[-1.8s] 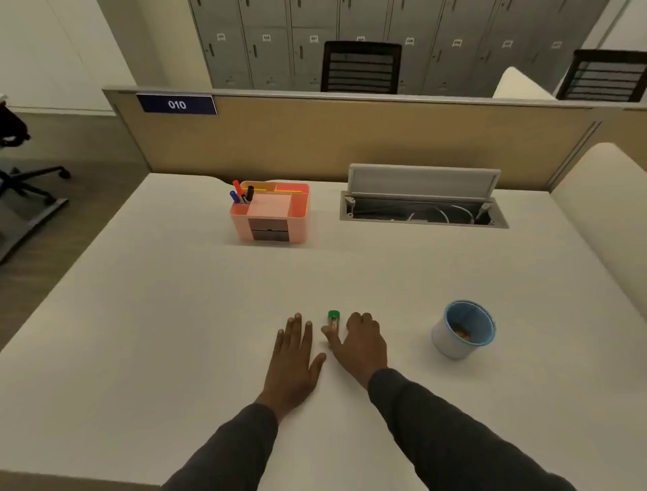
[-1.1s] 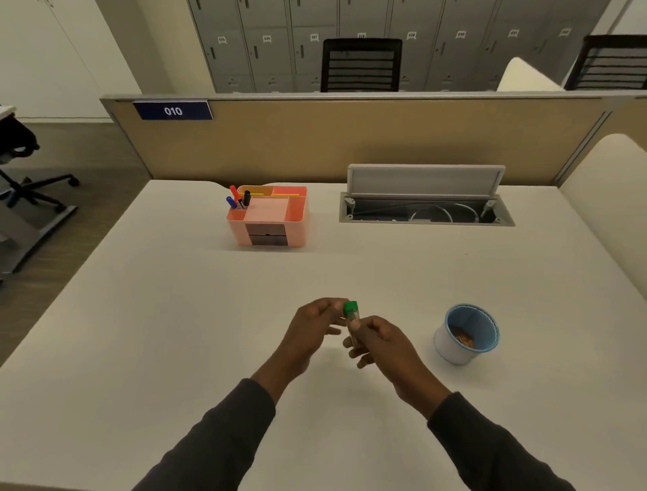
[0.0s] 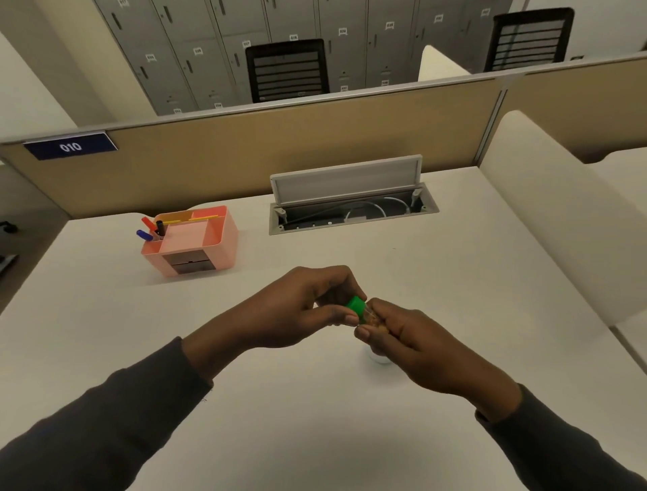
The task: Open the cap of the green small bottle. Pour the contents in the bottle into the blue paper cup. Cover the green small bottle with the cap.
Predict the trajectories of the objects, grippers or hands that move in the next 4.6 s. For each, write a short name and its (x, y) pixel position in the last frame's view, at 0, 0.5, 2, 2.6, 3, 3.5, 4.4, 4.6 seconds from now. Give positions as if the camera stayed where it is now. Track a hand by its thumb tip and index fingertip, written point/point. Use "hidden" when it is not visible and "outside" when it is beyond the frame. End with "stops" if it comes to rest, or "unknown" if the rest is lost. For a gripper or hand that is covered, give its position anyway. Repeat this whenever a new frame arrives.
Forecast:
small clear bottle: (371, 317) (389, 320) (404, 304) (400, 311) (402, 310) (401, 318) (393, 307) (415, 291)
green bottle cap: (356, 306) (371, 308) (352, 303) (348, 333) (348, 334) (350, 338) (336, 314) (328, 328)
left hand: (352, 311)/(359, 299) (370, 315)/(372, 301) (350, 307)/(355, 298) (342, 334)/(350, 326) (342, 337)/(350, 329) (344, 340)/(352, 332) (335, 321)/(338, 307) (328, 334)/(330, 321)
right hand: (355, 327)/(371, 340) (372, 331)/(390, 339) (411, 314)/(403, 303) (411, 319)/(403, 302) (412, 319)/(403, 302) (407, 324)/(400, 308) (394, 319)/(396, 297) (411, 303)/(413, 287)

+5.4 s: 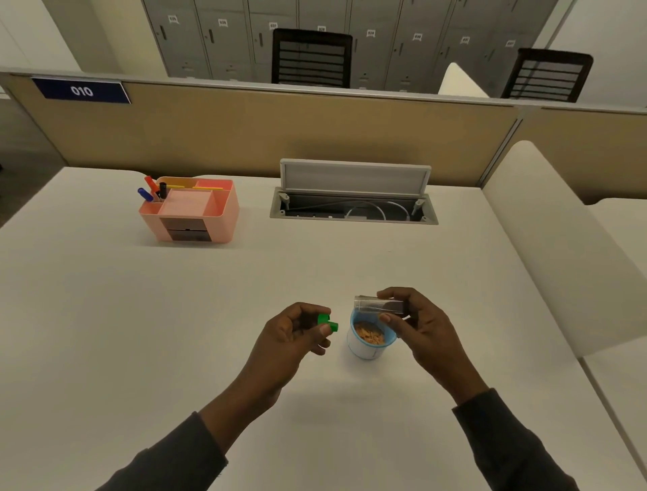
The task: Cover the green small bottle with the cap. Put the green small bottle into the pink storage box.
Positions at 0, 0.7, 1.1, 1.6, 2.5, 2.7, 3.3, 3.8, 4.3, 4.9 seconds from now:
small clear bottle: (380, 305) (350, 303) (337, 304) (321, 295) (294, 311) (291, 292) (251, 292) (185, 243) (174, 206) (180, 211)
green bottle cap: (327, 322) (319, 299) (306, 299) (291, 286) (287, 271) (296, 256) (275, 279) (208, 238) (191, 205) (195, 210)
left hand: (325, 328)/(329, 314) (317, 308)/(323, 290) (305, 304)/(312, 293) (285, 290)/(298, 274) (318, 334)/(293, 257) (311, 320)/(276, 240) (244, 304)/(241, 269) (185, 253)/(180, 235) (173, 208)/(174, 199) (174, 213)/(177, 200)
right hand: (383, 315)/(381, 297) (349, 312)/(350, 292) (336, 303)/(336, 302) (316, 296)/(321, 299) (304, 293)/(274, 312) (302, 284)/(274, 285) (267, 284)/(267, 274) (220, 262)/(229, 259) (190, 369)/(226, 324) (191, 369)/(225, 319)

